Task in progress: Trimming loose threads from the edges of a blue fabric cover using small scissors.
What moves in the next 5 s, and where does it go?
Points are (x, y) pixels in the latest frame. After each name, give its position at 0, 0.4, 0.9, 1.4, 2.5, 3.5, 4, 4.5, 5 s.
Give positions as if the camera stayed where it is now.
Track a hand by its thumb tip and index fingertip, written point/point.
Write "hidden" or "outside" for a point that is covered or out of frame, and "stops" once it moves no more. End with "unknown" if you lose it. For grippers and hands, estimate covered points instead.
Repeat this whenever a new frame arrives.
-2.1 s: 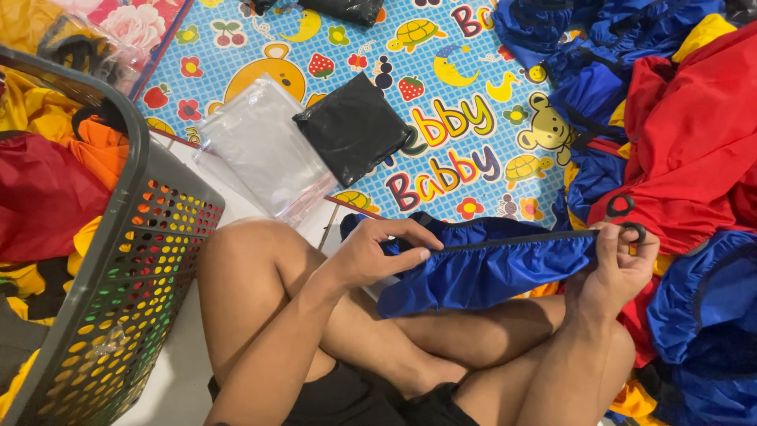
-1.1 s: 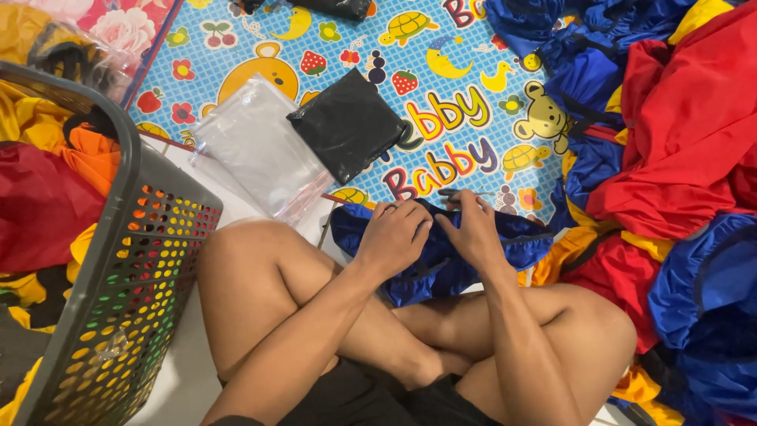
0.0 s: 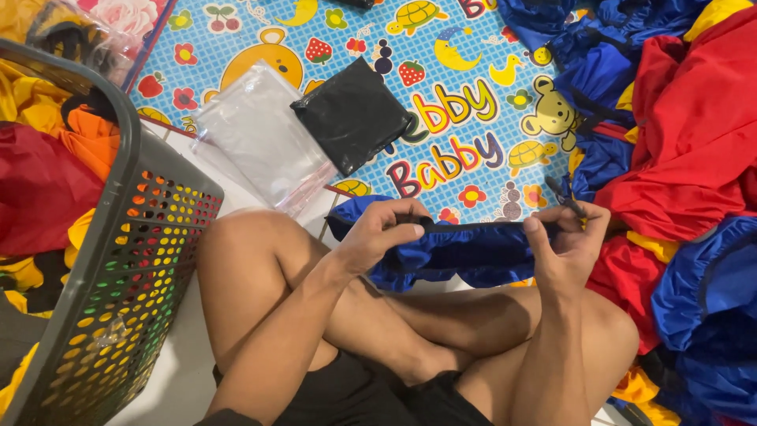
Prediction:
blue fabric cover with black elastic trim: (450, 251) (435, 252) (419, 250) (427, 257) (439, 259) (439, 251) (439, 266) (438, 249) (441, 242)
small black-handled scissors: (568, 201) (529, 199) (490, 222) (486, 220) (526, 218) (517, 213) (473, 220) (500, 210) (515, 202)
left hand: (420, 235)/(431, 229) (428, 231)/(431, 249) (430, 227)/(437, 243) (436, 236)/(437, 249) (407, 203)/(395, 233) (400, 199)/(390, 176) (445, 240)/(429, 241) (422, 236)/(412, 199) (411, 239)/(411, 207)
right hand: (526, 219)/(568, 209) (503, 221)/(529, 211) (474, 250)/(488, 231) (482, 252)/(495, 231) (528, 239)/(537, 234) (507, 250)/(529, 230) (462, 251)/(474, 226) (482, 234)/(506, 217) (513, 220)/(529, 213)

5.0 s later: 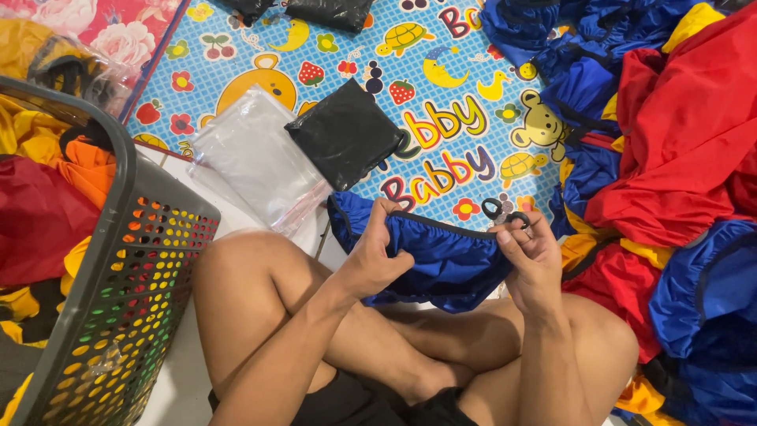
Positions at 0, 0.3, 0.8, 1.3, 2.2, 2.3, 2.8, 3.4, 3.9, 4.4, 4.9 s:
blue fabric cover with black elastic trim: (435, 258) (434, 259) (433, 278) (428, 262) (433, 261) (433, 261) (434, 261) (419, 273) (431, 264) (441, 267) (444, 270)
small black-handled scissors: (506, 217) (508, 217) (463, 231) (493, 219) (499, 219) (498, 219) (496, 220) (469, 215) (482, 221) stops
left hand: (405, 257)/(404, 226) (406, 257)/(410, 224) (440, 252)/(429, 252) (419, 248)/(407, 232) (407, 259)/(412, 246) (407, 260)/(413, 246) (406, 264)/(418, 233) (423, 234)/(417, 245) (429, 239)/(401, 234) (433, 262)/(403, 249) (432, 262)/(405, 250)
right hand: (505, 234)/(521, 227) (508, 233)/(521, 226) (447, 255)/(463, 236) (475, 245)/(499, 222) (502, 234)/(510, 226) (502, 235)/(511, 226) (499, 238)/(508, 227) (442, 257)/(464, 226) (467, 246)/(488, 223) (493, 261)/(491, 232) (491, 256)/(491, 230)

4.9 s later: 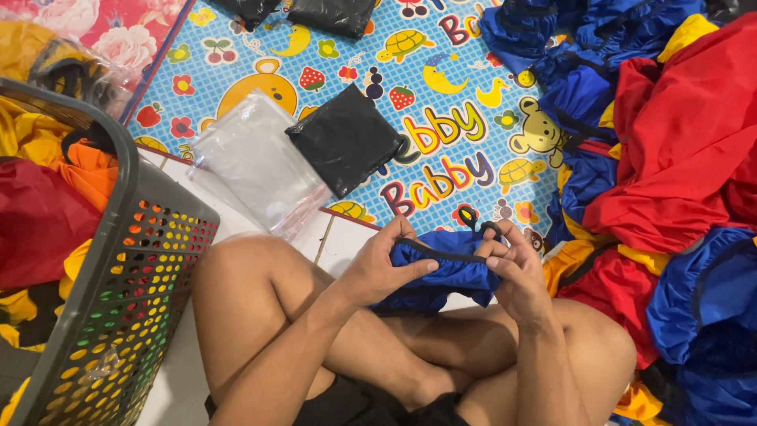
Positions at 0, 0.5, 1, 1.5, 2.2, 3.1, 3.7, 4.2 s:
blue fabric cover with black elastic trim: (444, 272) (423, 264) (426, 262) (439, 248) (448, 261) (450, 256) (445, 260) (442, 260)
small black-handled scissors: (481, 226) (451, 238) (487, 212) (492, 220) (494, 227) (482, 235) (479, 236) (482, 227)
left hand: (432, 265)/(404, 253) (444, 276)/(440, 250) (423, 239)/(411, 240) (429, 257)/(401, 243) (422, 255)/(422, 243) (434, 276)/(435, 266) (435, 279)/(409, 259) (435, 274)/(409, 258)
right hand: (490, 259)/(490, 233) (447, 283)/(449, 245) (457, 258)/(482, 218) (474, 253)/(497, 224) (501, 254)/(507, 231) (488, 258)/(492, 240) (471, 271)/(483, 243) (455, 283)/(481, 233)

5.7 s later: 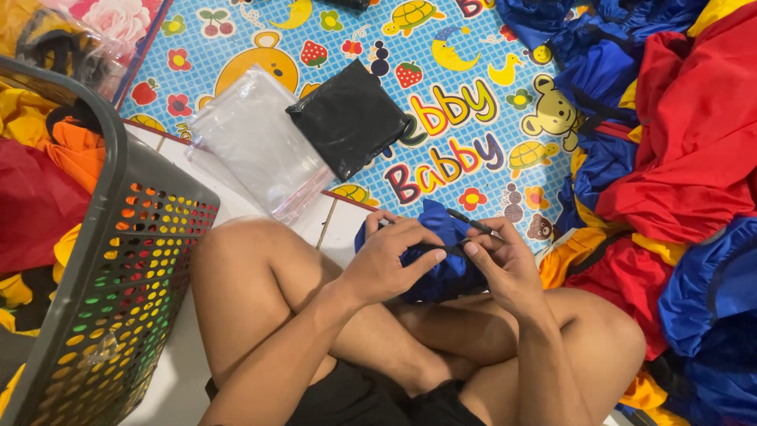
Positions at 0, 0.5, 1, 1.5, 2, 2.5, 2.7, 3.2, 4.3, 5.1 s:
blue fabric cover with black elastic trim: (444, 263) (426, 251) (442, 255) (439, 254) (429, 254) (425, 253) (422, 252) (417, 253) (431, 247) (409, 199)
small black-handled scissors: (473, 225) (466, 226) (490, 204) (490, 227) (480, 242) (456, 257) (453, 259) (448, 262) (509, 214) (458, 245)
left hand: (441, 252)/(442, 246) (455, 269)/(452, 262) (444, 252)/(444, 241) (434, 238)/(439, 232) (437, 238)/(440, 238) (425, 227)/(433, 232) (426, 228)/(435, 233) (423, 230)/(433, 235) (428, 236)/(440, 238) (429, 227)/(437, 227)
right hand: (469, 245)/(473, 229) (457, 255)/(461, 230) (500, 211)/(473, 219) (472, 239)/(472, 223) (459, 273)/(465, 258) (444, 287)/(467, 270) (441, 289)/(465, 271) (443, 288)/(463, 275) (504, 212)/(479, 221) (454, 266)/(479, 270)

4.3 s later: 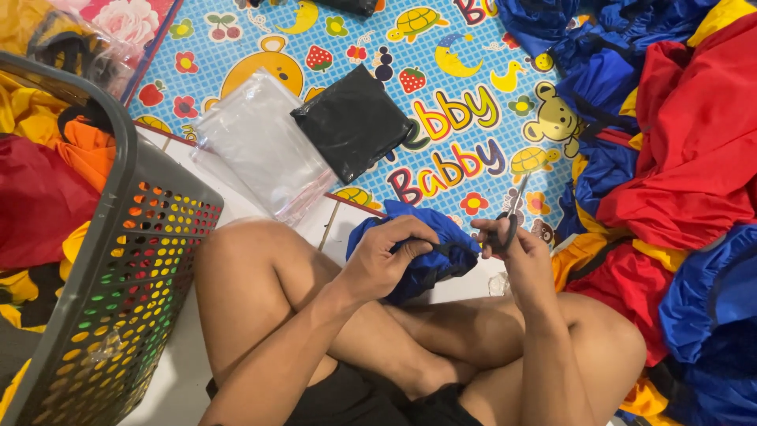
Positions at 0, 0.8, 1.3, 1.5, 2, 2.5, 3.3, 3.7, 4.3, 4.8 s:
blue fabric cover with black elastic trim: (432, 251) (411, 203) (414, 215) (411, 211) (421, 225) (423, 249) (438, 253) (440, 250) (437, 249) (435, 254)
small black-handled scissors: (510, 219) (459, 250) (460, 253) (459, 248) (529, 221) (524, 221) (510, 211) (534, 202) (509, 212) (497, 218)
left hand: (429, 240)/(442, 243) (430, 231)/(438, 231) (419, 222)/(434, 211) (424, 228)/(437, 227) (418, 227)/(424, 224) (421, 234)/(411, 226) (444, 257)/(445, 246) (438, 256)/(446, 257) (427, 237)/(425, 229) (448, 261)/(433, 230)
right hand: (505, 218)/(480, 226) (455, 270)/(480, 275) (453, 273)/(478, 279) (454, 269)/(478, 275) (535, 211)/(497, 221) (547, 212)/(501, 213) (493, 240)/(511, 226) (484, 240)/(515, 214) (467, 243)/(498, 224) (451, 261)/(488, 240)

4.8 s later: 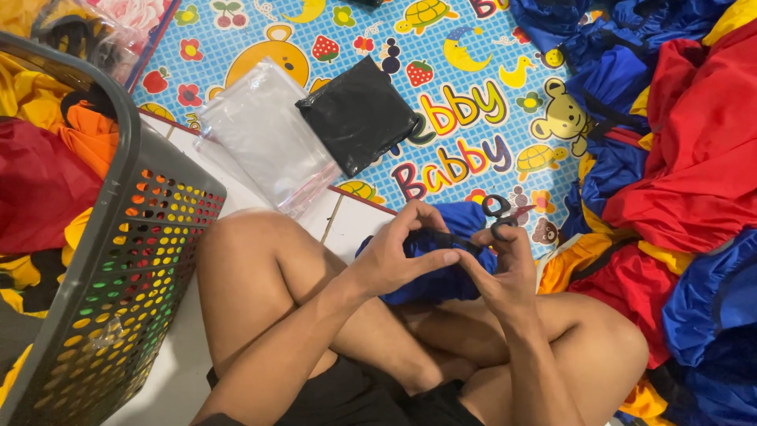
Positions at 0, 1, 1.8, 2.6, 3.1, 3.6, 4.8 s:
blue fabric cover with black elastic trim: (440, 251) (447, 260) (444, 259) (446, 254) (459, 267) (459, 266) (412, 229)
small black-handled scissors: (503, 217) (511, 218) (506, 213) (550, 205) (533, 215) (540, 211) (478, 225)
left hand: (454, 258)/(439, 226) (443, 244)/(443, 223) (433, 226)/(448, 227) (426, 229)/(395, 213) (424, 234)/(393, 210) (426, 228)/(394, 209) (446, 252)/(442, 252)
right hand: (456, 258)/(493, 238) (476, 248)/(493, 236) (478, 241)/(490, 231) (498, 234)/(535, 219) (541, 231)/(542, 227) (543, 216)/(541, 221) (455, 270)/(465, 236)

